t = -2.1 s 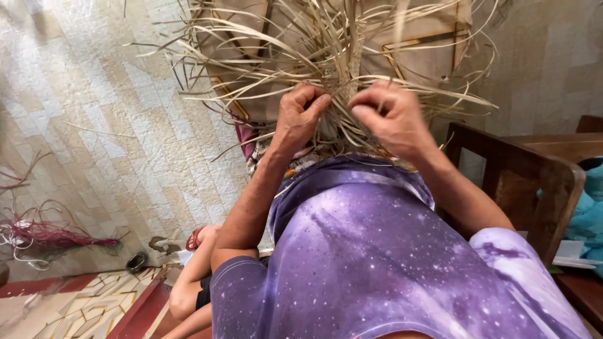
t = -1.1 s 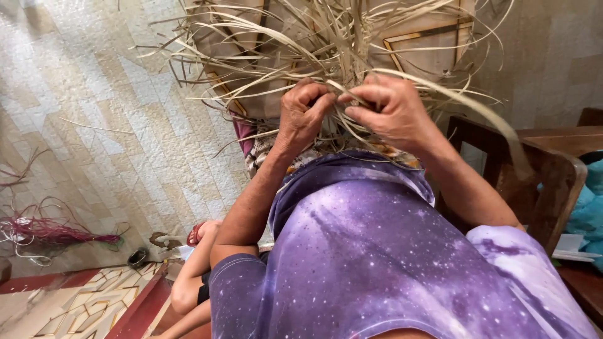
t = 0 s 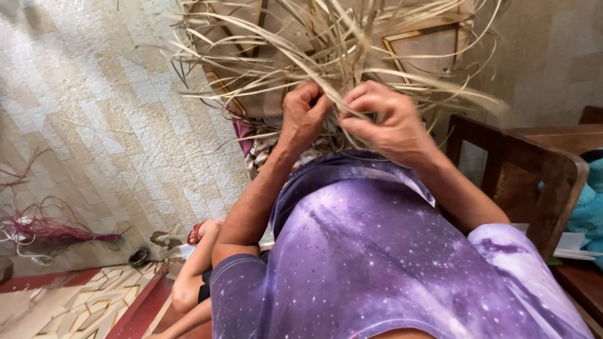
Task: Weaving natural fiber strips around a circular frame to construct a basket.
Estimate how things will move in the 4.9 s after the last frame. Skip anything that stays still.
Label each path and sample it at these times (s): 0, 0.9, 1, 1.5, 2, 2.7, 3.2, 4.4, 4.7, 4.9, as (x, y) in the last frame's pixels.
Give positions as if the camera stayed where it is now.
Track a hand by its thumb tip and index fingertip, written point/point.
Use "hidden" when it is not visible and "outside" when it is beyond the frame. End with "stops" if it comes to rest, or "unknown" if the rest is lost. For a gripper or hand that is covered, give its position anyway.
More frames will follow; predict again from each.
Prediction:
left hand: (332, 93)/(330, 99) (341, 94)/(336, 97) (338, 93)/(328, 102) (336, 93)/(337, 92) (334, 90)/(333, 97) (341, 96)/(335, 105) (336, 92)/(335, 96) (332, 88)/(335, 84) (330, 85)/(333, 82) (332, 83)/(321, 100)
right hand: (343, 120)/(344, 114) (352, 96)/(339, 84) (351, 97)/(336, 83) (338, 84)/(329, 77) (346, 118)/(352, 113) (348, 111)/(354, 104) (352, 94)/(343, 92) (341, 83)/(343, 81) (344, 98)/(346, 94) (343, 98)/(346, 96)

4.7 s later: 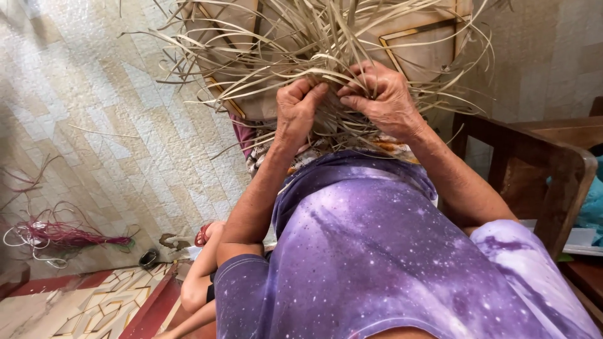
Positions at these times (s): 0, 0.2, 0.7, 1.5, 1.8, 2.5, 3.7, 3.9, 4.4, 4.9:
partly woven straw basket with loose fiber strips: (334, 70) (335, 69) (333, 67) (332, 68) (330, 69) (328, 67) (322, 64) (331, 63) (328, 56) (324, 52)
left hand: (326, 86)/(329, 83) (327, 84)/(317, 102) (326, 86)/(327, 82) (323, 82)/(317, 91) (324, 81)/(320, 87) (321, 76)/(320, 86) (299, 93)/(297, 80) (326, 78)/(317, 79) (321, 73)/(321, 78) (318, 78)/(311, 75)
right hand: (340, 99)/(341, 95) (338, 99)/(341, 98) (335, 83)/(334, 82) (361, 96)/(358, 92) (558, 31)/(556, 6) (345, 115)/(344, 113) (337, 112)/(336, 113) (342, 111)/(343, 113) (330, 83)/(322, 70) (331, 74)/(316, 66)

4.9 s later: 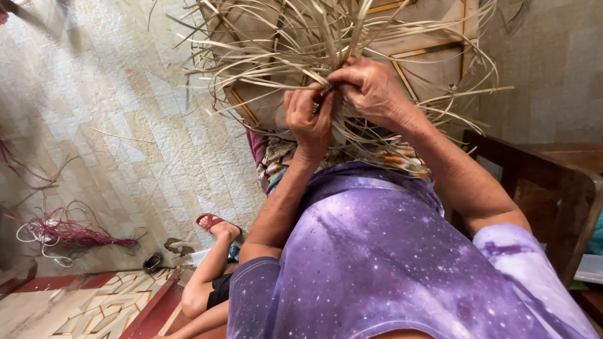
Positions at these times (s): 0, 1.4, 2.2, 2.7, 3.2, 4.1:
partly woven straw basket with loose fiber strips: (337, 66) (333, 74) (330, 68) (295, 87) (301, 72) (358, 60)
left hand: (331, 89)/(324, 87) (355, 153)/(355, 148) (316, 102)/(312, 107) (310, 107)/(305, 119) (302, 109)/(303, 110) (341, 93)/(341, 94)
right hand: (343, 86)/(329, 78) (318, 110)/(344, 87) (330, 86)/(347, 64) (237, 28)/(220, 11) (310, 15)/(309, 3) (344, 102)/(362, 93)

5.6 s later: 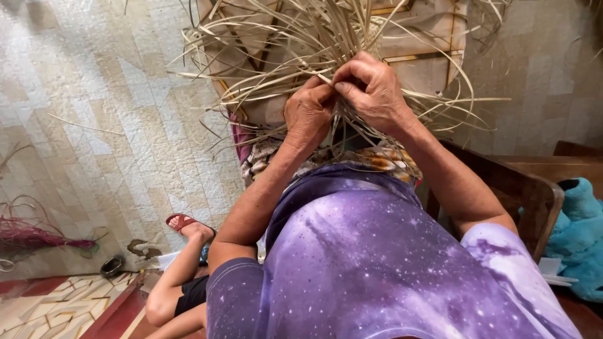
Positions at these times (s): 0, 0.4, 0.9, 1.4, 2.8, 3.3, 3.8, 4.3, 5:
partly woven straw basket with loose fiber strips: (347, 62) (351, 61) (358, 67) (359, 79) (354, 70) (355, 72) (357, 78) (364, 83) (363, 82)
left hand: (341, 91)/(338, 97) (337, 100)/(343, 95) (345, 96)/(348, 94) (348, 99)/(351, 103) (342, 101)/(347, 95) (346, 101)/(348, 104) (345, 99)/(344, 108) (353, 105)/(351, 109) (349, 101)/(347, 102)
right hand: (337, 85)/(334, 82) (336, 83)/(340, 81) (345, 123)/(354, 125) (356, 118)/(358, 117) (350, 106)/(355, 106) (343, 116)/(347, 109) (364, 117)/(369, 114) (361, 114)/(379, 125) (361, 118)/(358, 112)

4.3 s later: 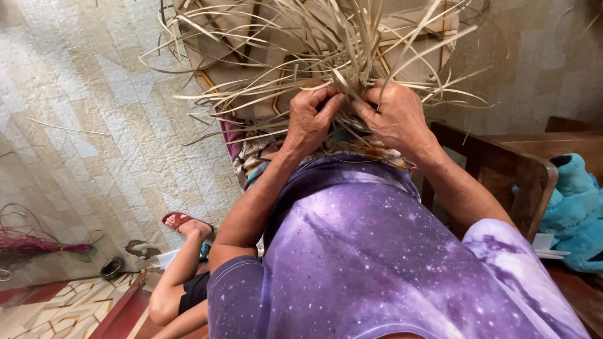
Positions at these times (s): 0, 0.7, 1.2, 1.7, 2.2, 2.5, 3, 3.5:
partly woven straw basket with loose fiber strips: (352, 72) (351, 70) (346, 65) (346, 60) (351, 64) (350, 68) (353, 68) (351, 62)
left hand: (342, 95)/(341, 99) (338, 91)/(336, 92) (337, 91)/(330, 103) (336, 92)/(338, 86) (339, 91)/(333, 98) stops
right hand: (351, 104)/(370, 114) (351, 109)/(348, 102) (356, 92)/(354, 80) (342, 87)/(340, 84) (346, 119)/(355, 117) (358, 101)/(365, 101) (348, 105)/(351, 100) (354, 89)/(354, 97)

